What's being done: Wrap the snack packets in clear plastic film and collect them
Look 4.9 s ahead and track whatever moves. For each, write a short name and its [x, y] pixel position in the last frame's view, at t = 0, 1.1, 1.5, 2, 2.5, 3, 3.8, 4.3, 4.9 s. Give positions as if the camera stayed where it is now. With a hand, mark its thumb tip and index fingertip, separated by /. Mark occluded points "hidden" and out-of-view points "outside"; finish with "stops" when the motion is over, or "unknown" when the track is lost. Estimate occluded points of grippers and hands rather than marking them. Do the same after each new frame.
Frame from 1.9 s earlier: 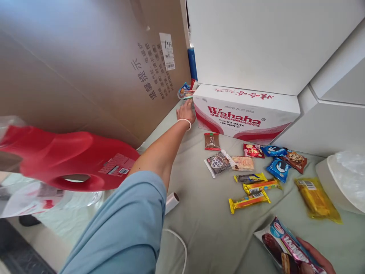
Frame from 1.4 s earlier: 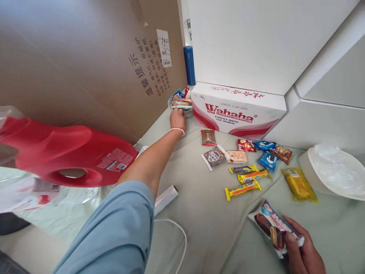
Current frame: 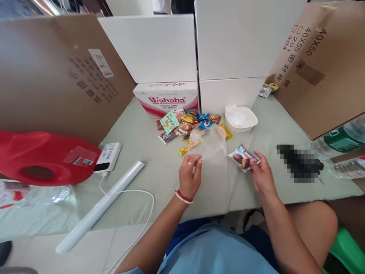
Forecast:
chocolate pie snack packet: [244, 158] [219, 168] [239, 156] [267, 121] stops
clear round plastic container: [210, 145] [220, 169] [242, 156] [272, 120] stops
clear plastic film sheet: [195, 136] [195, 136] [195, 136] [195, 136] [195, 137] [205, 169] [212, 165] [211, 168] [203, 174]
left hand: [200, 162]/[203, 160] [191, 198]/[198, 191] [192, 198]/[195, 192] [190, 197]/[194, 192] [191, 198]/[195, 192] [196, 184]/[196, 177] [200, 169]/[197, 161] [207, 176]/[207, 160] [189, 157]/[197, 164]
right hand: [250, 157]/[251, 153] [234, 153]/[235, 147] [261, 155]/[260, 161] [281, 122]/[279, 124] [199, 135]/[194, 129] [206, 172]/[212, 173] [217, 169]/[224, 168] [221, 174]/[226, 174] [217, 172]/[220, 171]

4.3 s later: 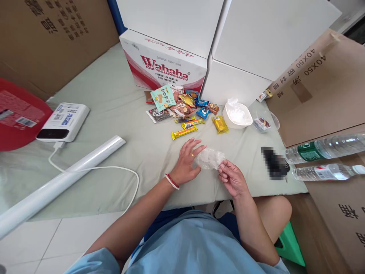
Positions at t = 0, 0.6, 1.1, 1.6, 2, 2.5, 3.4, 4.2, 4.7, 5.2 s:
clear plastic film sheet: [209, 158] [200, 163] [199, 162] [209, 162] [206, 163] [211, 148] [213, 161] [206, 158] [202, 154] [208, 164]
left hand: [203, 165]/[206, 149] [190, 143]/[194, 152] [184, 139]/[188, 144] [189, 143]/[186, 144] [185, 141]/[193, 136] [185, 165]/[188, 159] [181, 168]/[183, 158] [182, 154]/[178, 166] [178, 152]/[182, 160] [174, 156]/[177, 155]
right hand: [220, 166]/[222, 166] [215, 163]/[216, 162] [216, 162]/[217, 160] [239, 160]/[239, 160] [205, 146]/[206, 144] [236, 163]/[234, 167] [244, 169]/[239, 168] [211, 179]/[202, 173] [213, 174]/[205, 176] [215, 200]/[207, 190]

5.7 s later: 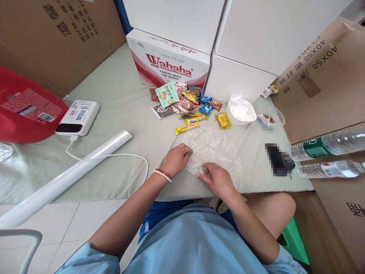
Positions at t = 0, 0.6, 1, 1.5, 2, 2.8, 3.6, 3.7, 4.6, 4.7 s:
clear plastic film sheet: [214, 154] [209, 156] [207, 157] [204, 168] stops
bunch of yellow snack bars: [190, 123] [190, 123] [190, 123] [190, 123] [185, 125] [194, 123] [204, 162] [203, 162] [206, 167] [205, 167]
left hand: [186, 153]/[193, 153] [183, 147]/[190, 146] [195, 148]/[193, 137] [194, 152]/[191, 140] [192, 156]/[190, 144] stops
right hand: [199, 174]/[202, 169] [200, 182]/[192, 179] [206, 173]/[204, 163] [202, 121]/[197, 116] [189, 130]/[190, 124] [199, 130]/[201, 122] [210, 167]/[211, 159] [212, 166]/[213, 161] [210, 178]/[203, 162] [207, 177]/[202, 160]

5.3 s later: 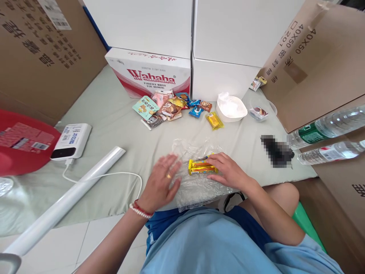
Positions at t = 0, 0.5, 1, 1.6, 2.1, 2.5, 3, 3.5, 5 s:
clear plastic film sheet: [200, 172] [201, 169] [200, 160] [198, 157] [200, 165] [201, 166] [201, 165] [205, 163] [199, 163]
left hand: [180, 179]/[184, 162] [175, 197]/[179, 199] [172, 160]/[173, 160] [199, 170]/[202, 163] [197, 169]/[198, 171] [172, 163]/[176, 161] [183, 167]/[182, 169] [203, 172]/[204, 165] [194, 161]/[192, 154]
right hand: [208, 178]/[204, 164] [233, 186]/[230, 189] [223, 153]/[223, 154] [196, 149]/[193, 139] [202, 169]/[199, 171] [205, 176]/[193, 174] [201, 181]/[194, 174] [217, 165]/[215, 157] [203, 162]/[199, 164]

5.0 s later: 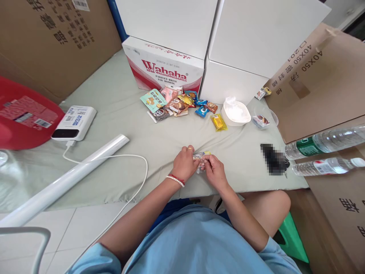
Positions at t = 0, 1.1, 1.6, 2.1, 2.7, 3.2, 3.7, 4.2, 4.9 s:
clear plastic film sheet: [201, 161] [220, 155] [267, 110] [257, 117] stops
bunch of yellow snack bars: [201, 160] [220, 156] [268, 110] [257, 117] stops
clear plastic film sheet: hidden hidden hidden hidden [235, 109] [233, 103] [212, 126] [205, 159] [210, 154]
left hand: [196, 159]/[194, 152] [188, 183]/[195, 179] [178, 181]/[183, 178] [178, 180]/[181, 178] [179, 181]/[182, 179] [178, 182]/[182, 179] [183, 175]/[188, 175] [206, 157]/[204, 151] [202, 153]/[197, 159]
right hand: [205, 160]/[201, 161] [222, 156]/[221, 151] [274, 107]/[273, 107] [261, 115]/[260, 114] [239, 112]/[242, 109] [231, 106]/[234, 101] [216, 124]/[219, 127] [208, 157]/[209, 158] [218, 155]/[219, 157]

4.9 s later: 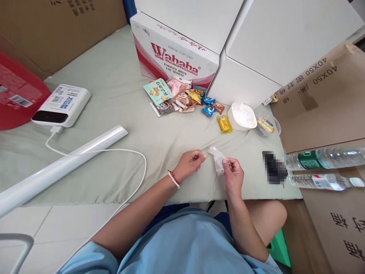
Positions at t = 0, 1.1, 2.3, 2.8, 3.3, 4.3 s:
clear plastic film sheet: [216, 158] [213, 160] [210, 167] [221, 171] [210, 163] [203, 158]
left hand: [208, 156]/[202, 162] [209, 168]/[206, 147] [203, 150]/[211, 161] [199, 145]/[209, 160] [192, 144]/[203, 160] [182, 150]/[179, 140]
right hand: [224, 160]/[224, 162] [225, 160]/[224, 162] [224, 157]/[221, 159] [247, 162]/[248, 167] [217, 175]/[220, 163] [224, 154]/[225, 157]

